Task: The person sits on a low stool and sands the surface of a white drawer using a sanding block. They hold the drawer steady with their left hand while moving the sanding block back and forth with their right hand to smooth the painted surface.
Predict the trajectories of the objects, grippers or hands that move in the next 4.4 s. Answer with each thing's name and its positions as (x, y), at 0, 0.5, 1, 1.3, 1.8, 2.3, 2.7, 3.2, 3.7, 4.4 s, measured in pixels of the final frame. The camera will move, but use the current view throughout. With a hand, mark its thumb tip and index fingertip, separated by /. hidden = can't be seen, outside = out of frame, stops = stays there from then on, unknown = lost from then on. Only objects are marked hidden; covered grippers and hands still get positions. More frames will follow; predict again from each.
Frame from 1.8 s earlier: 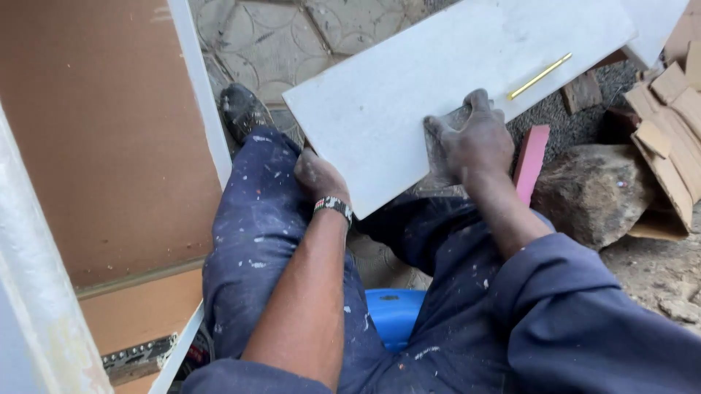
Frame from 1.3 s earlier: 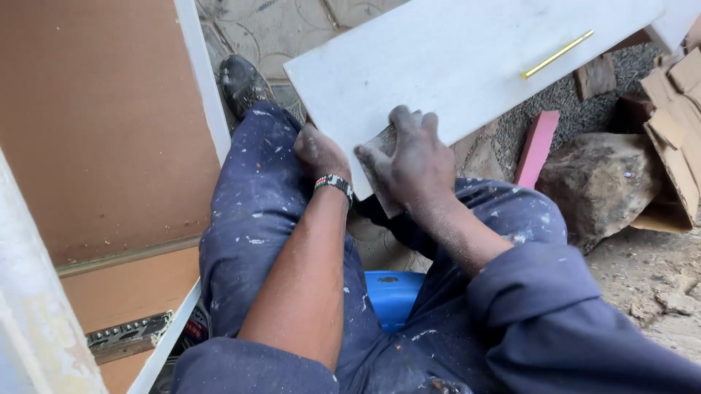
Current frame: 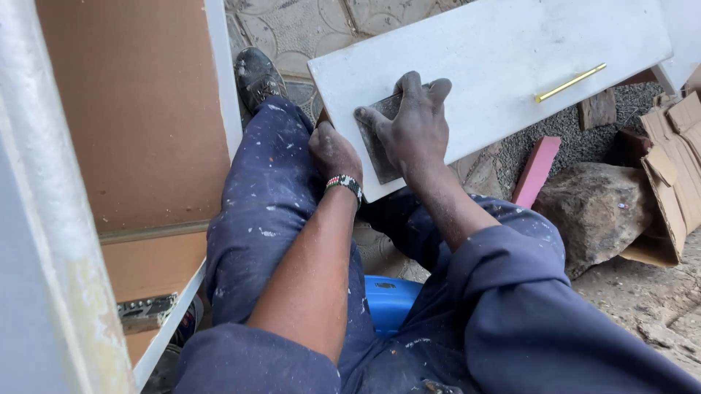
dark gray sanding pad: (386, 137) (386, 180) (366, 114) (450, 100) (390, 121) (366, 123) (451, 98) (455, 98) (438, 108) (409, 113)
left hand: (333, 119)/(340, 118) (329, 125)/(335, 123) (332, 115)/(350, 121) (338, 123)/(353, 126) (336, 135)/(351, 138) (320, 138)/(337, 140) (324, 129)/(331, 131) (317, 137)/(324, 136) (338, 132)/(350, 130) (334, 116)/(338, 111)
right hand: (361, 111)/(398, 97) (364, 153)/(401, 140) (345, 94)/(382, 88) (448, 57)/(478, 65) (394, 97)/(411, 94) (361, 122)/(375, 86) (450, 71)/(458, 59) (446, 69)/(465, 67) (441, 61)/(463, 69) (385, 92)/(393, 83)

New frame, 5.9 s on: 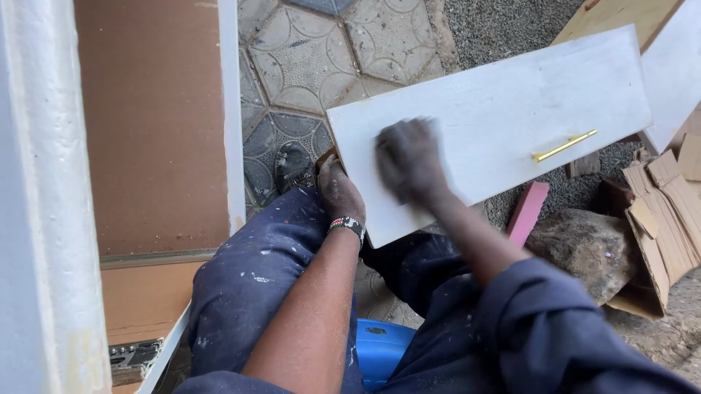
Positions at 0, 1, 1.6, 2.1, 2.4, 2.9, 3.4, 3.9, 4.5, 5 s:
dark gray sanding pad: (400, 159) (383, 146) (399, 160) (405, 179) (421, 194) (435, 185) (443, 150) (405, 201) (425, 209) (403, 196)
right hand: (379, 150)/(381, 143) (353, 153)/(411, 108) (380, 161)/(420, 133) (379, 187)/(441, 138) (401, 179)/(457, 163) (445, 158)/(461, 147) (448, 166)/(444, 147) (391, 235)/(367, 207) (397, 239)/(384, 214) (389, 234)/(358, 212)

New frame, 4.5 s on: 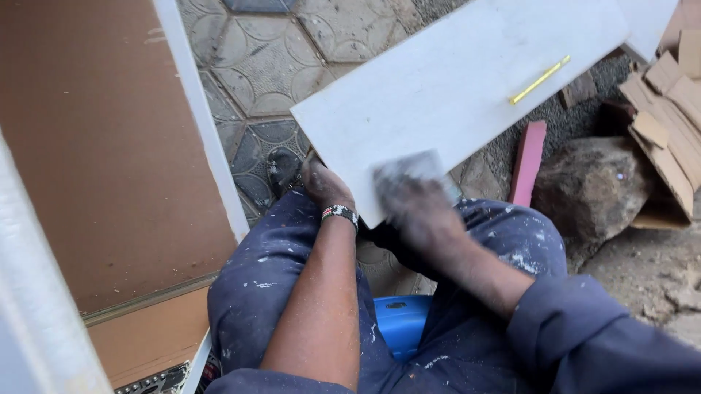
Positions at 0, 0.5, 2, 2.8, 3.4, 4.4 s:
dark gray sanding pad: (414, 181) (387, 174) (412, 155) (408, 145) (416, 117) (384, 117)
left hand: (320, 146)/(323, 137) (319, 149)/(319, 141) (288, 97)/(316, 105) (293, 106)/(319, 116) (288, 113)/(309, 111) (294, 115)/(318, 111)
right hand: (395, 217)/(376, 196) (383, 214)/(349, 201) (397, 194)/(379, 151) (398, 163)/(380, 151) (407, 139)/(379, 115) (368, 127)/(351, 129)

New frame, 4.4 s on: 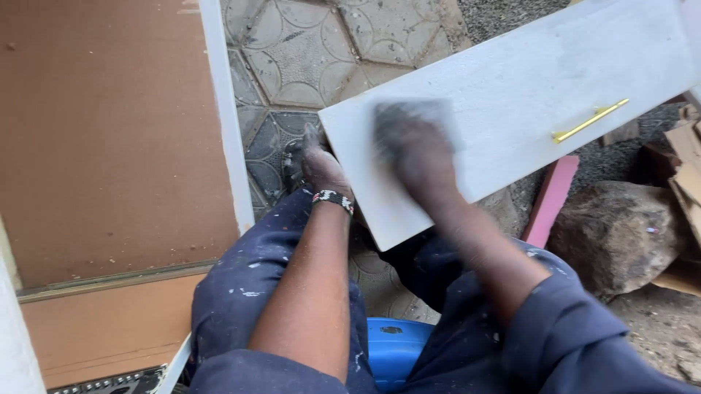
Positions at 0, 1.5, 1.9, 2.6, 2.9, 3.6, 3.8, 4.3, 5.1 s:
white drawer with gold handle: (515, 104) (521, 94) (544, 93) (520, 101) (517, 102) (510, 103) (506, 104) (510, 103) (515, 107)
dark gray sanding pad: (416, 131) (493, 73) (476, 89) (440, 132) (442, 132) (441, 121) (413, 134) (395, 139) (396, 135)
left hand: (322, 113)/(347, 112) (332, 140)/(310, 139) (417, 205)/(388, 172) (336, 109)/(329, 111) (337, 112)/(327, 113) (333, 123)/(340, 124) (344, 117)/(333, 119) (331, 93)/(330, 103) (341, 76)/(337, 82)
right hand: (398, 140)/(379, 138) (483, 77)/(487, 53) (477, 75)/(498, 91) (436, 107)/(452, 74) (437, 106)/(451, 77) (429, 92)/(449, 67) (379, 119)/(416, 80) (367, 120)/(393, 95) (358, 111)/(395, 89)

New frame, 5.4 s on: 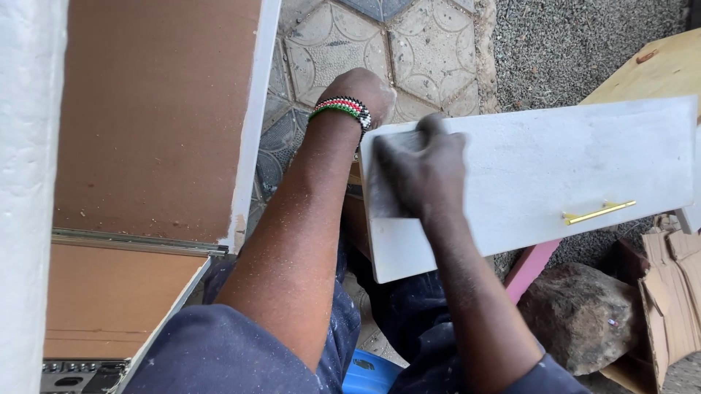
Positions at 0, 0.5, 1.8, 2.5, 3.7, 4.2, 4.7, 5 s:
white drawer with gold handle: (537, 181) (537, 176) (535, 179) (536, 177) (555, 176) (566, 188) (561, 178) (559, 175)
dark gray sanding pad: (396, 175) (400, 168) (407, 165) (442, 158) (508, 139) (536, 134) (583, 160) (581, 160)
left hand: (381, 101)/(373, 107) (364, 105)/(370, 109) (372, 123)/(359, 125) (374, 131)/(352, 133) (482, 164)/(446, 100) (441, 160)/(395, 113) (464, 212)/(443, 163) (409, 195)/(355, 165)
right hand: (381, 137)/(410, 128) (387, 128)/(417, 122) (399, 190)/(404, 139) (427, 184)/(443, 126) (495, 152)/(497, 119) (533, 150)/(530, 119) (579, 144)/(587, 155) (577, 145)/(578, 154)

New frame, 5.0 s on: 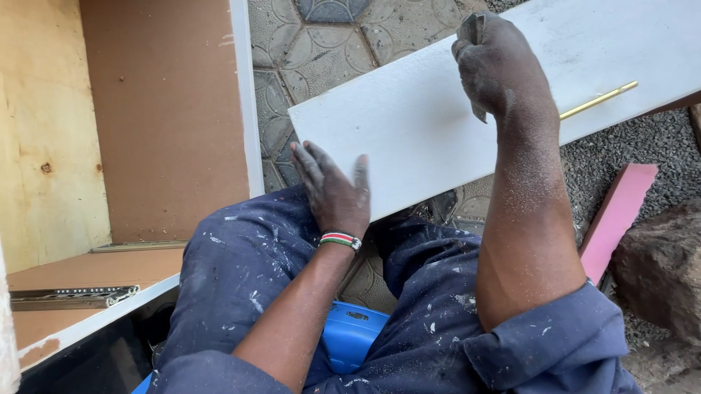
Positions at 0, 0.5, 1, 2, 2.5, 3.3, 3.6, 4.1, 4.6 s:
white drawer with gold handle: (509, 88) (502, 84) (496, 93) (498, 90) (496, 92) (507, 100) (493, 105) (453, 99) (445, 97)
dark gray sanding pad: (473, 60) (460, 66) (431, 60) (428, 69) (429, 70) (431, 75) (416, 75) (403, 67) (418, 54)
left hand: (363, 156)/(305, 143) (330, 201)/(329, 203) (311, 165)/(312, 165) (328, 169)/(335, 175) (358, 198)/(337, 204) (329, 99)/(313, 101) (315, 97)/(326, 104) (332, 133)/(315, 136) (331, 124)/(313, 125)
right hand: (464, 47)/(464, 56) (451, 59)/(448, 61) (431, 75)/(441, 80) (430, 88)/(440, 84) (431, 88)/(431, 94) (407, 53)/(410, 54) (395, 75)/(403, 65) (403, 66)/(386, 54) (443, 46)/(418, 55)

